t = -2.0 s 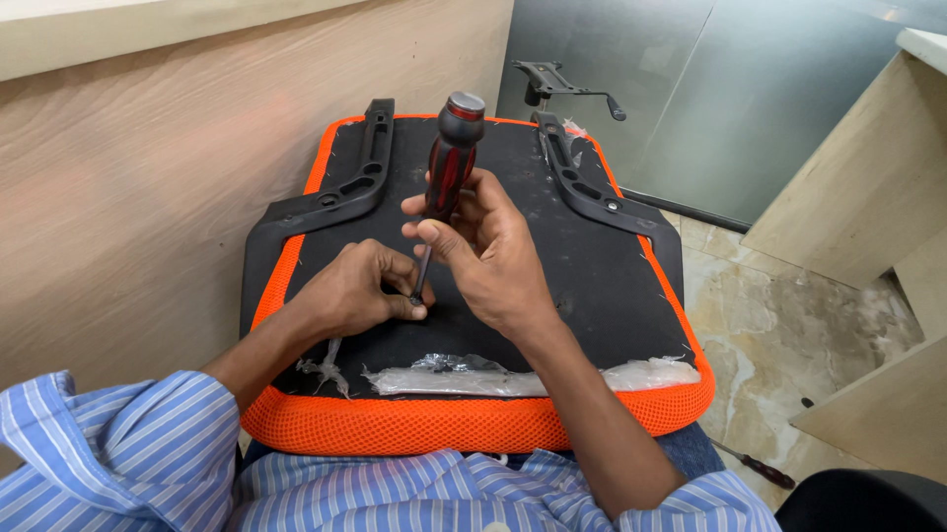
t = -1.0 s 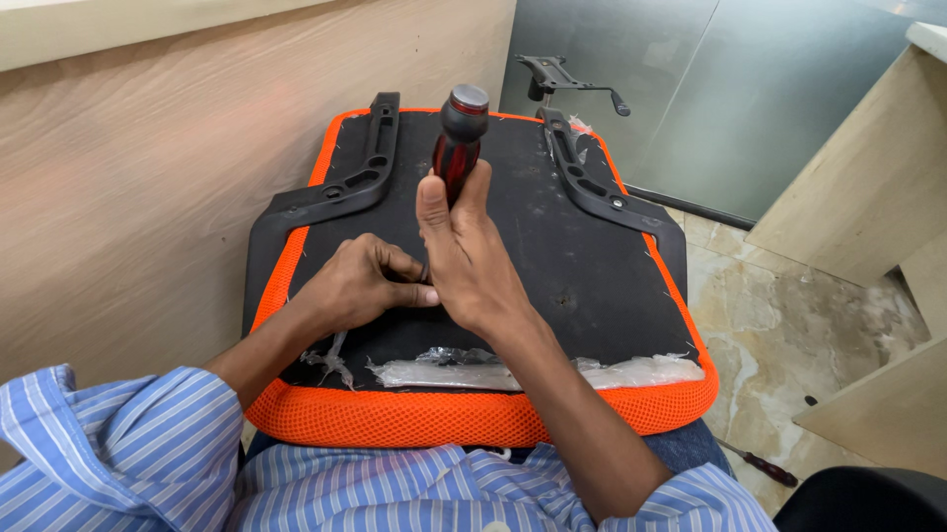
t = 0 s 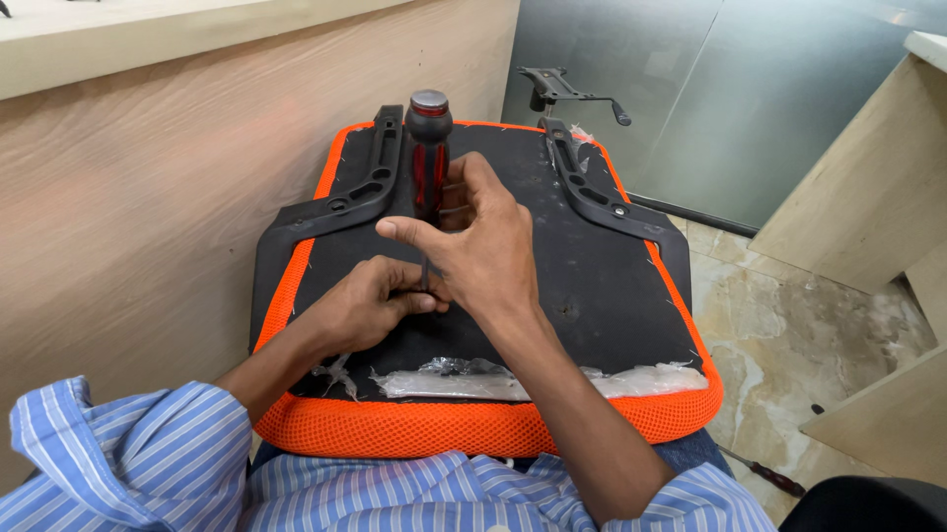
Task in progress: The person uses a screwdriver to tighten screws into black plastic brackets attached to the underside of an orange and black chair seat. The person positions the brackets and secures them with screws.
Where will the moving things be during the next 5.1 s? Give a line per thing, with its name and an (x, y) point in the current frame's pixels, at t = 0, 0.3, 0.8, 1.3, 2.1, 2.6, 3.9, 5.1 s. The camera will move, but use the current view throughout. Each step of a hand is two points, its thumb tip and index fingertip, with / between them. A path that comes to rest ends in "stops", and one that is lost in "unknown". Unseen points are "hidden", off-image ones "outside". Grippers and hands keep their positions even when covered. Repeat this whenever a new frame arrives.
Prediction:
red and black screwdriver: (429, 180) (455, 179) (424, 172) (446, 174) (453, 180) (441, 173) (452, 180) (434, 177)
left hand: (434, 306)/(447, 301) (434, 306)/(447, 306) (436, 307)/(444, 294) (438, 305)/(436, 306) (444, 306)/(446, 295) (441, 304)/(443, 295) (433, 310)/(436, 297) (437, 300)/(428, 301)
right hand: (385, 229)/(432, 197) (411, 201)/(447, 156) (388, 222)/(404, 181) (386, 207)/(428, 155) (395, 229)/(452, 193) (422, 207)/(428, 150) (398, 216)/(448, 173) (412, 206)/(419, 161)

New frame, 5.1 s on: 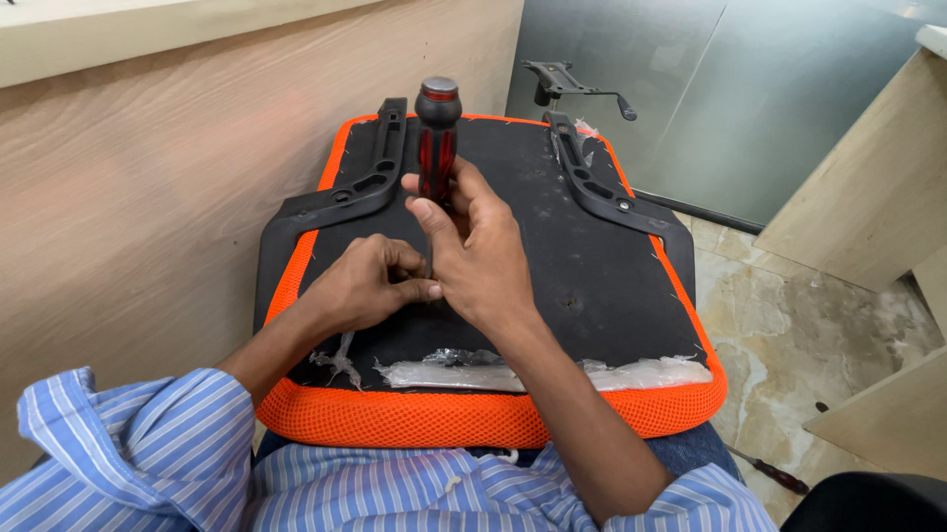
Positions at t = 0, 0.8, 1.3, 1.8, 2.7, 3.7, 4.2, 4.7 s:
red and black screwdriver: (435, 168) (424, 168) (444, 168) (439, 171) (440, 173) (439, 175) (444, 189) (454, 167)
left hand: (437, 293)/(428, 294) (434, 289)/(428, 290) (437, 286)/(435, 285) (437, 289)/(435, 284) (435, 290)/(439, 284) (433, 292)/(446, 285) (433, 284)/(447, 280) (433, 282)/(446, 268)
right hand: (413, 197)/(421, 152) (409, 202)/(422, 157) (408, 198)/(439, 153) (397, 214)/(436, 176) (401, 208)/(426, 171) (404, 219)/(438, 173) (405, 220)/(423, 149) (427, 201)/(451, 158)

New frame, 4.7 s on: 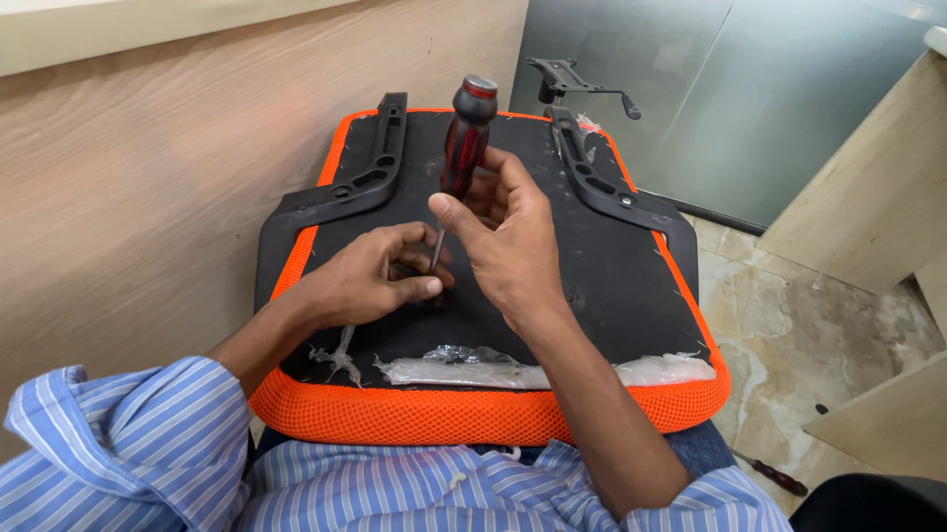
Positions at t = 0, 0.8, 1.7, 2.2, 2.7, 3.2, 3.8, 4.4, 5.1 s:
red and black screwdriver: (459, 164) (461, 172) (424, 178) (449, 175) (457, 171) (442, 171) (440, 175) (442, 180) (454, 187)
left hand: (435, 280)/(449, 266) (441, 290)/(449, 271) (434, 291)/(440, 288) (441, 290)/(451, 283) (439, 293)/(440, 285) (439, 292)/(434, 277) (436, 286)/(447, 273) (433, 291)/(433, 285) (428, 287)/(440, 286)
right hand: (431, 198)/(455, 155) (423, 200)/(448, 160) (407, 223)/(423, 177) (424, 207)/(426, 165) (429, 202)/(448, 145) (411, 209)/(443, 156) (427, 208)/(431, 159) (413, 211)/(430, 182) (435, 234)/(437, 154)

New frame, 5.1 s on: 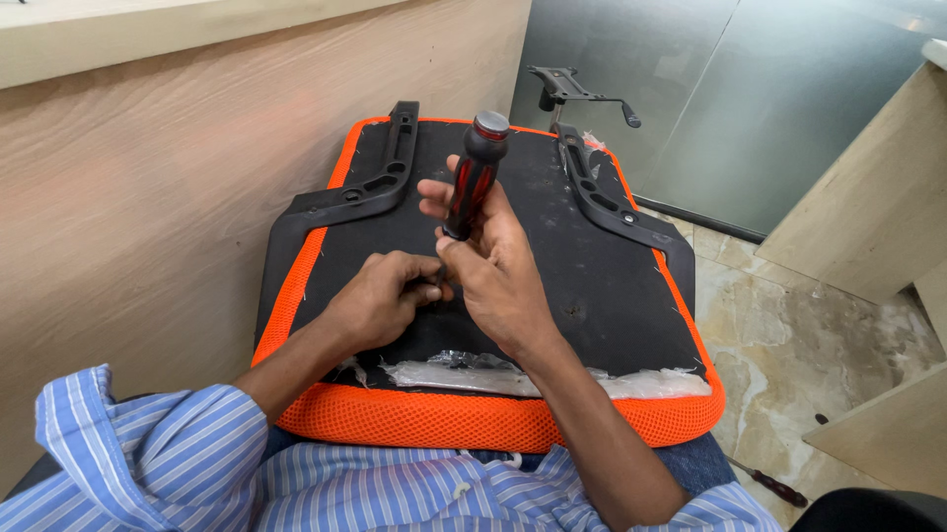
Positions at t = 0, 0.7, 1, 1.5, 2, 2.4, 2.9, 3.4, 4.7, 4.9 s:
red and black screwdriver: (468, 195) (446, 186) (457, 185) (454, 183) (455, 174) (444, 185) (456, 180) (475, 185) (461, 187) (461, 185)
left hand: (437, 294)/(448, 293) (446, 297)/(445, 291) (447, 291)/(454, 281) (441, 295)/(444, 284) (440, 287)/(463, 270) (450, 299)/(452, 285) (444, 293)/(458, 289) (444, 294)/(449, 278) (446, 315)/(443, 298) (445, 309)/(448, 294)
right hand: (447, 242)/(451, 163) (407, 227)/(443, 196) (419, 224)/(446, 151) (414, 227)/(458, 176) (448, 212)/(471, 152) (407, 228)/(440, 196) (434, 223)/(441, 169) (428, 216)/(455, 160) (430, 226)/(456, 179) (423, 219)/(454, 170)

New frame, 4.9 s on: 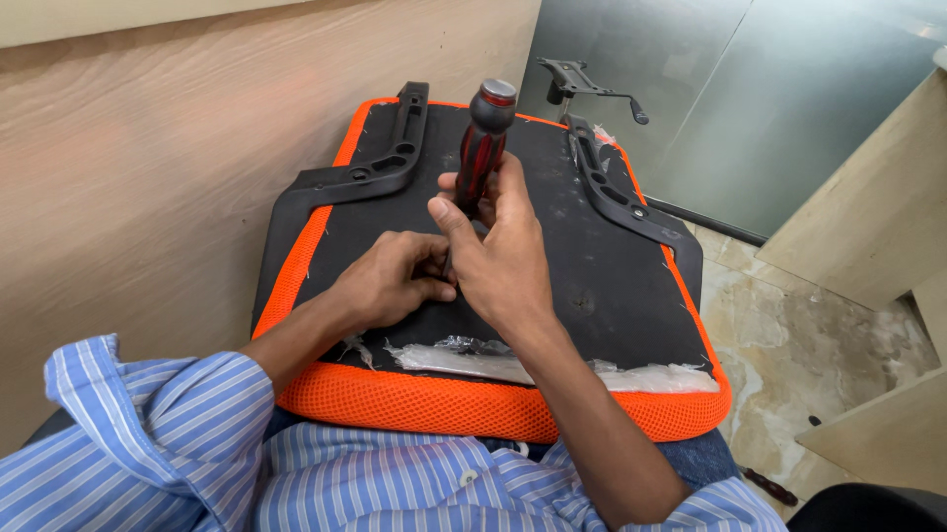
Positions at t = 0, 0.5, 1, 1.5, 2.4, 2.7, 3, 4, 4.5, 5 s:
red and black screwdriver: (475, 167) (479, 180) (492, 173) (469, 168) (429, 172) (453, 174) (459, 164) (476, 157) (458, 157) (437, 153)
left hand: (451, 294)/(455, 280) (450, 284)/(462, 264) (445, 287)/(443, 288) (453, 293)/(440, 287) (440, 286)/(434, 272) (433, 278)/(441, 273) (445, 271)/(446, 259) (451, 278)/(445, 272) (448, 278)/(450, 273) (444, 275)/(450, 282)
right hand: (435, 200)/(468, 151) (438, 200)/(459, 144) (464, 183)/(470, 158) (423, 206)/(455, 183) (395, 219)/(424, 179) (385, 221)/(446, 182) (405, 205)/(448, 137) (442, 175)/(479, 115) (422, 182)/(475, 112) (423, 188)/(461, 91)

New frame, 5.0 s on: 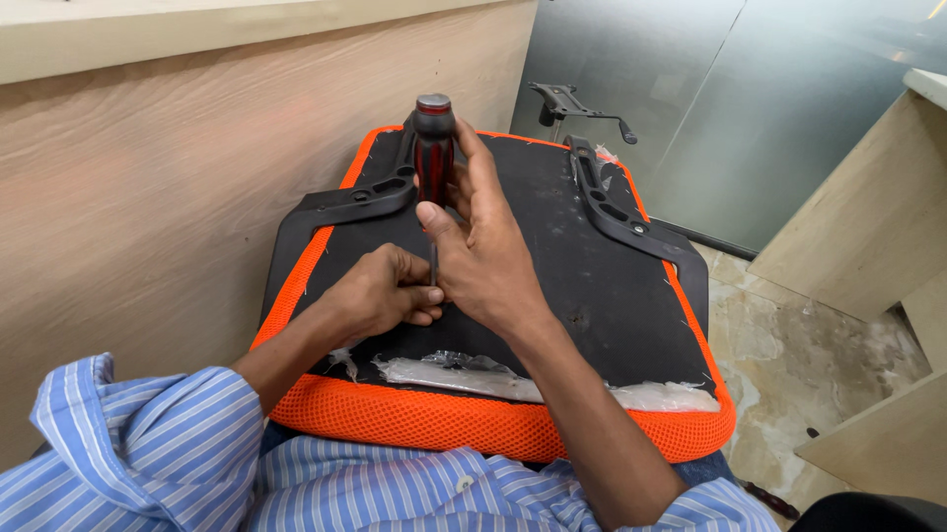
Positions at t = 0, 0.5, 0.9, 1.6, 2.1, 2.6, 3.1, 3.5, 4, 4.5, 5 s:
red and black screwdriver: (434, 179) (451, 183) (469, 193) (472, 191) (459, 189) (458, 187) (475, 204) (463, 191) (454, 191) (451, 185) (453, 180)
right hand: (420, 212)/(456, 121) (408, 212)/(450, 156) (439, 221)/(457, 141) (428, 214)/(462, 139) (410, 225)/(460, 168) (432, 228)/(441, 164) (416, 219)/(460, 148) (451, 221)/(484, 133) (408, 225)/(479, 109) (422, 211)/(449, 126) (414, 199)/(438, 114)

